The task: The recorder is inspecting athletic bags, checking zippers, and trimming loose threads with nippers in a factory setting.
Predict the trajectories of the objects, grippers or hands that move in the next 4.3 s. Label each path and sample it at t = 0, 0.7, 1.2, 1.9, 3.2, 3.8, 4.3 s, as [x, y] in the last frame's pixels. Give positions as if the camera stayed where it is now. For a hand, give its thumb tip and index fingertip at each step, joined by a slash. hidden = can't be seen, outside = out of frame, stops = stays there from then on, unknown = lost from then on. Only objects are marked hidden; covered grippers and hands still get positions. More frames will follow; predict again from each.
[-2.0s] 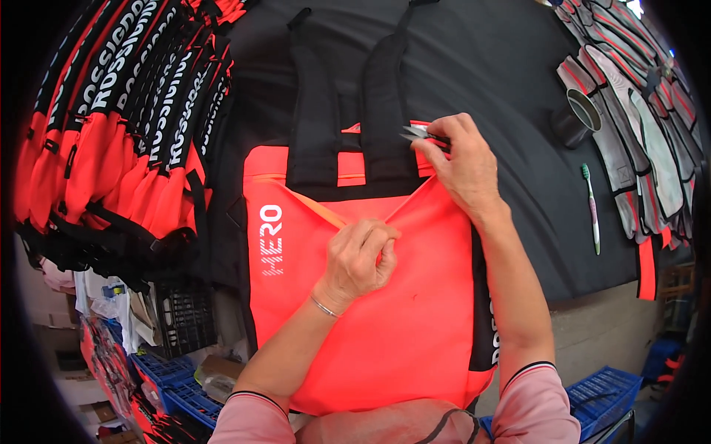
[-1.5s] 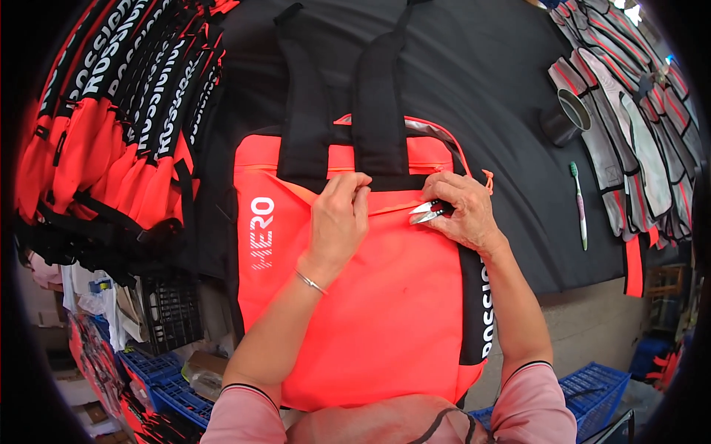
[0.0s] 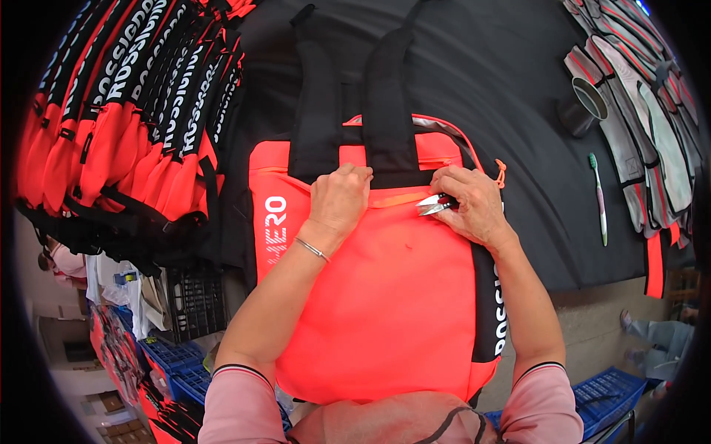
neon red backpack with black straps: [375, 272] [375, 272] [375, 270] [375, 269] [380, 267] [371, 261] [390, 256]
black thread nippers: [438, 203] [434, 204] [434, 204] [438, 203] [435, 179] [384, 168] [404, 170]
left hand: [367, 178]/[364, 172] [362, 177]/[357, 171] [366, 176]/[363, 172] [358, 172]/[354, 181] [357, 176]/[352, 176] [357, 175]/[355, 174] [388, 180]/[383, 175]
right hand: [429, 209]/[439, 194] [428, 209]/[437, 191] [434, 207]/[439, 192] [434, 206]/[438, 188] [425, 191]/[426, 168] [386, 171]/[400, 161] [413, 172]/[417, 163]

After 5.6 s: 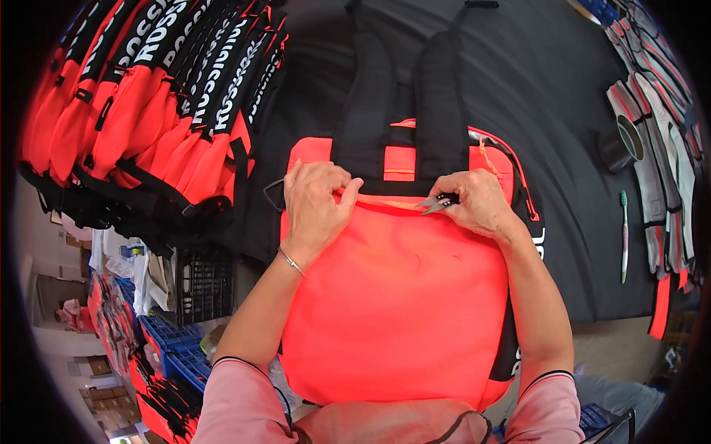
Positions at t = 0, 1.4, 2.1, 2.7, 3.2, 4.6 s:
neon red backpack with black straps: [405, 272] [400, 265] [396, 263] stops
black thread nippers: [439, 202] [390, 162] [384, 162] [385, 163] [388, 164] [406, 160]
left hand: [355, 185]/[349, 182] [357, 164]/[357, 157] [356, 163]/[356, 157] [357, 164]/[356, 156] [355, 163]/[356, 156] [318, 185]/[301, 134]
right hand: [439, 202]/[438, 196] [389, 169]/[404, 159] [386, 164]/[398, 157] [388, 169]/[401, 161] [387, 170]/[402, 163] [399, 160]/[402, 157]

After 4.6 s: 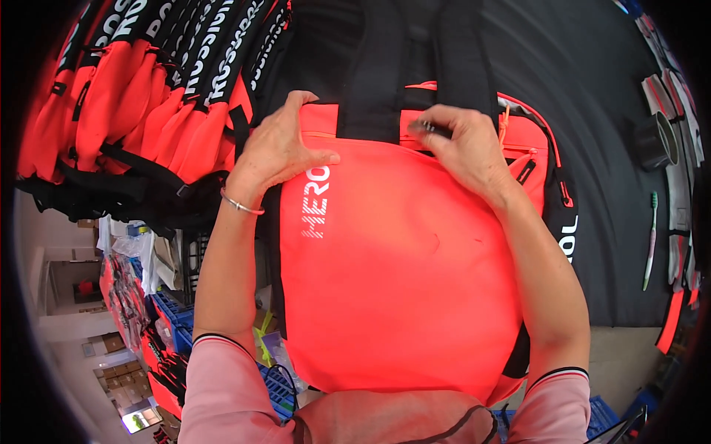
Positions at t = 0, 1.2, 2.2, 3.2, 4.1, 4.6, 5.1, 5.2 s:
neon red backpack with black straps: [411, 242] [406, 257] [408, 262] [406, 259] [394, 255] [394, 251] stops
black thread nippers: [429, 129] [380, 183] [379, 199] [388, 172] [344, 158] [359, 138] stops
left hand: [327, 155]/[306, 98] [311, 168]/[320, 130] [319, 155]/[323, 147] [324, 161]/[320, 155] [326, 156]/[319, 154] [311, 148]/[309, 141] [309, 148]/[310, 138] [308, 147]/[310, 135]
right hand: [420, 129]/[424, 125] [375, 201]/[387, 200] [379, 207]/[394, 206] [380, 183]/[393, 169] [353, 160]/[365, 151] [359, 146]/[379, 139] [361, 146]/[370, 140] [363, 146]/[373, 138]

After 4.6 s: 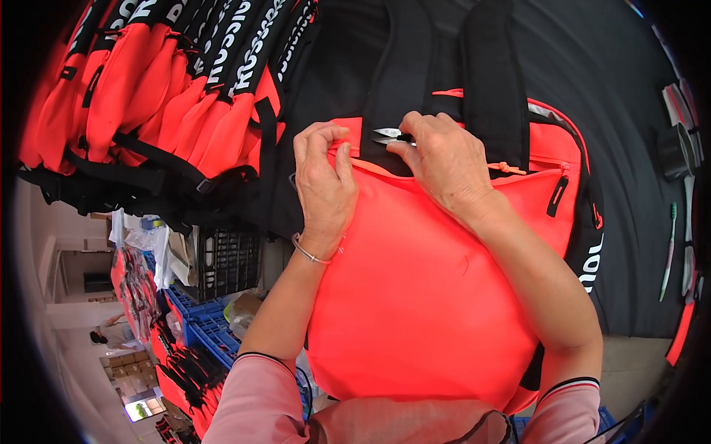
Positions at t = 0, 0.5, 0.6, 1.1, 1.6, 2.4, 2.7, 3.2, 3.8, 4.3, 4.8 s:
neon red backpack with black straps: [428, 255] [423, 254] [423, 254] [423, 259] [433, 262] [448, 261] [453, 260] [450, 257] [447, 254] stops
black thread nippers: [396, 137] [388, 138] [392, 137] [467, 99] [480, 89] [517, 74] [560, 72] [550, 73] [545, 73] [536, 75] [447, 131]
left hand: [345, 144]/[343, 137] [342, 145]/[344, 134] [342, 143]/[345, 131] [382, 190]/[376, 163] [369, 221]/[371, 218] [453, 238]/[443, 197] [448, 232]/[435, 220] [423, 162]/[420, 157] [405, 162]/[406, 151] [423, 160]/[414, 157] [403, 156]/[401, 156]
right hand: [396, 145]/[416, 139] [397, 145]/[407, 139] [399, 145]/[410, 137] [440, 95]/[444, 90] [460, 89]/[449, 101] [500, 70]/[486, 78] [548, 58]/[531, 61] [534, 62]/[520, 67] [525, 65]/[513, 72] [515, 65]/[503, 71] [442, 140]/[466, 124]

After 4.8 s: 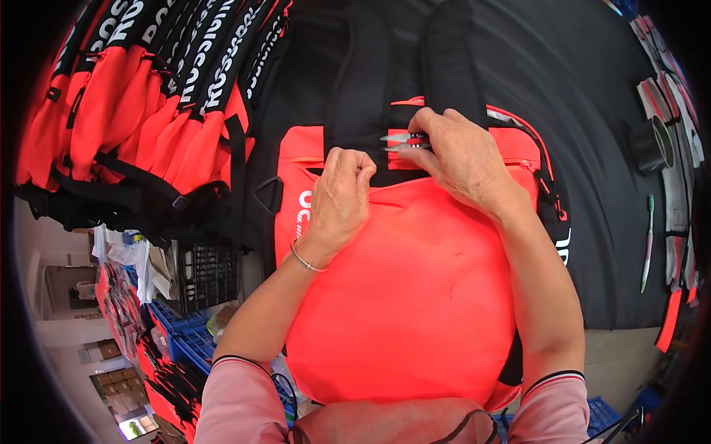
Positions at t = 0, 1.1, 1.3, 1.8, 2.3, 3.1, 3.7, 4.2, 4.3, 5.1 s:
neon red backpack with black straps: [408, 261] [404, 253] [407, 249] [411, 266] [412, 265] [459, 245] [469, 243] [447, 252] [449, 251] [407, 278]
black thread nippers: [407, 141] [407, 154] [401, 163] [565, 93] hidden hidden hidden [543, 60] [534, 53] [547, 122]
left hand: [365, 167]/[363, 167] [300, 150]/[320, 158] [256, 154]/[281, 151] [463, 222]/[427, 149] [453, 181]/[446, 165] [474, 163]/[466, 167] [488, 160]/[483, 165] [471, 149]/[447, 107] [467, 142]/[437, 101] [345, 60]/[420, 69]
right hand: [402, 150]/[426, 132] [421, 154]/[415, 137] [421, 159]/[406, 145] [565, 69]/[553, 80] [499, 73]/[500, 73] [509, 67]/[512, 62] [540, 71]/[531, 62] [529, 55]/[536, 74] [519, 52]/[529, 73] [515, 154]/[525, 171]

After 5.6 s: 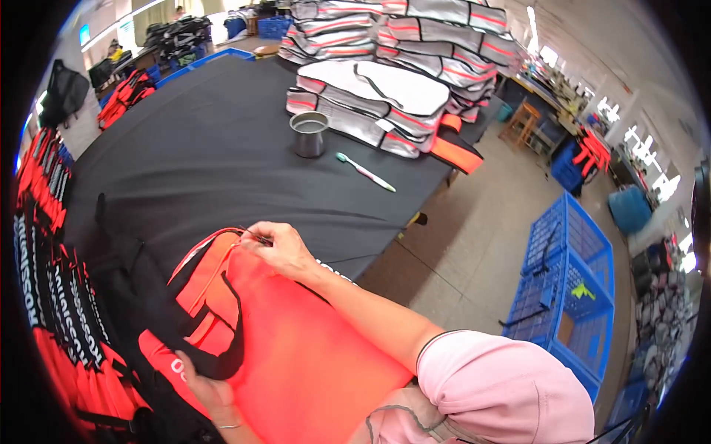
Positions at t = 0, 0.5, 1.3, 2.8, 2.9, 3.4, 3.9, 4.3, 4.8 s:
neon red backpack with black straps: [278, 339] [274, 335] [274, 355] [276, 370] [276, 369] [283, 368] [280, 370] stops
black thread nippers: [259, 238] [264, 249] [325, 292] [291, 360] [296, 361] [355, 379] [352, 382] [351, 382] [358, 355]
left hand: [176, 353]/[182, 335] [196, 343]/[205, 326] [365, 379]/[354, 362] [331, 392]/[317, 385] [334, 393]/[321, 388] [340, 399]/[332, 391] [342, 397]/[332, 389] [346, 398]/[335, 389] [362, 408]/[354, 399]
right hand: [246, 245]/[246, 241] [260, 246]/[263, 245] [311, 304]/[313, 303] [288, 377]/[299, 383] [292, 375]/[302, 380] [357, 389]/[358, 374] [354, 390]/[354, 377] [352, 388]/[353, 377] [351, 365]/[354, 361]

